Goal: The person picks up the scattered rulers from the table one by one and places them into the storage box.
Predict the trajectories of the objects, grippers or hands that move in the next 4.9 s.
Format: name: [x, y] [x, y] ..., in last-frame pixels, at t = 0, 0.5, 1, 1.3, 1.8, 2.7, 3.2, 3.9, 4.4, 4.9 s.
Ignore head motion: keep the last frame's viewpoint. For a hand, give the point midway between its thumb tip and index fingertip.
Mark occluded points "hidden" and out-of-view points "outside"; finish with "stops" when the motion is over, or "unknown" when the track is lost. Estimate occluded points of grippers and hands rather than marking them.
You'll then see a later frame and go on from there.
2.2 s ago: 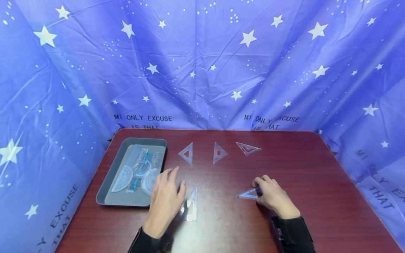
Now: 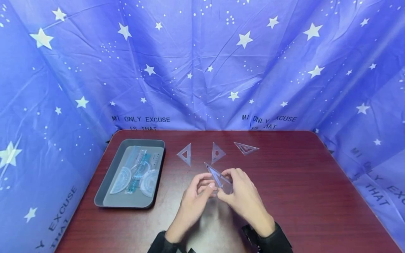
blue-tinted narrow set square: [218, 179] [213, 179] [206, 182] [188, 174] [155, 164] [150, 164] stops
left hand: [215, 180] [212, 183] [202, 177] [184, 167] [153, 159] [146, 158] [148, 158] [165, 158] [174, 167] [176, 171]
right hand: [224, 184] [218, 184] [219, 186] [234, 185] [251, 193] [253, 200] [243, 201] [196, 200] [193, 211] [192, 208]

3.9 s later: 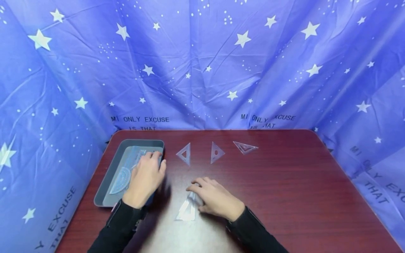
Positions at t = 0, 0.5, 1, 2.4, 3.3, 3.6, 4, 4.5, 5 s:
large clear set square: [188, 207] [187, 209] [184, 209] [210, 175] [207, 171] [187, 166] [155, 168] [145, 177] [144, 177]
left hand: [164, 157] [172, 166] [174, 170] [198, 172] [203, 172] [184, 163] [151, 157] [139, 172] [138, 179]
right hand: [194, 200] [191, 210] [191, 207] [216, 178] [216, 180] [224, 181] [239, 182] [247, 185] [250, 186]

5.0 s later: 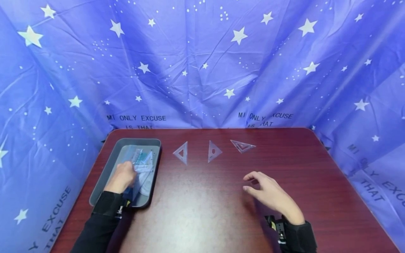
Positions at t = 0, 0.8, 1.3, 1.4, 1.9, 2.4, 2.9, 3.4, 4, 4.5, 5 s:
clear narrow set square with dark markings: [242, 146] [242, 146] [242, 146] [242, 146] [240, 146] [238, 145] [239, 145] [238, 148] [228, 150] [208, 166] [201, 176]
left hand: [134, 178] [150, 156] [169, 164] [170, 164] [178, 171] [185, 176] [187, 177] [188, 177] [191, 176] [196, 171] [198, 171]
right hand: [247, 185] [244, 184] [243, 173] [243, 169] [245, 149] [243, 147] [244, 149] [243, 153] [232, 153] [213, 169] [202, 177]

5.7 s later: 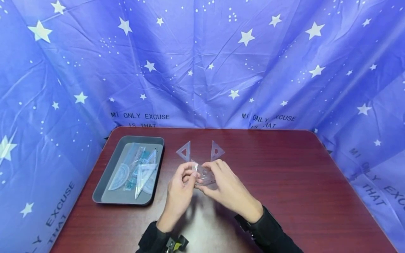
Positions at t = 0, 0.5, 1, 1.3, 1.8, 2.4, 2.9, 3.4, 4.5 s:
clear narrow set square with dark markings: [203, 176] [184, 176] [145, 171] [132, 174] [129, 175] [129, 175] hidden hidden hidden
left hand: [199, 170] [181, 165] [144, 166] [133, 169] [125, 174] [125, 173] [154, 155] [179, 162] [185, 177]
right hand: [205, 178] [214, 182] [235, 192] [242, 196] [245, 199] [244, 198] [233, 168] [220, 150] [218, 153]

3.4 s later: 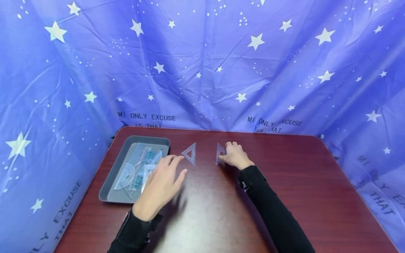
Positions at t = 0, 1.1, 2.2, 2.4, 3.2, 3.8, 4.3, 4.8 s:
clear set square with round hole: [221, 153] [220, 154] [207, 165] [207, 171] [204, 175] [171, 162] [151, 156] [137, 157]
left hand: [187, 164] [192, 178] [203, 170] [206, 171] [199, 170] [169, 153] [148, 152] [137, 157]
right hand: [226, 153] [224, 155] [214, 167] [210, 173] [209, 174] [233, 181] [252, 190] [252, 194]

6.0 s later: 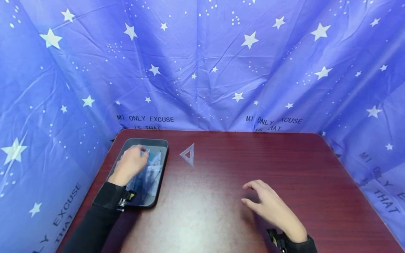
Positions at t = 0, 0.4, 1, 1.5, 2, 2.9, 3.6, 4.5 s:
clear set square with triangular cutout: [189, 155] [189, 155] [189, 155] [187, 155] [184, 155] [190, 157] [198, 158] [197, 169]
left hand: [149, 151] [163, 152] [168, 164] [173, 173] [178, 175] [182, 177] [185, 179] [192, 170]
right hand: [245, 195] [237, 185] [203, 163] [190, 158] [188, 157] [196, 159] [203, 162] [205, 172]

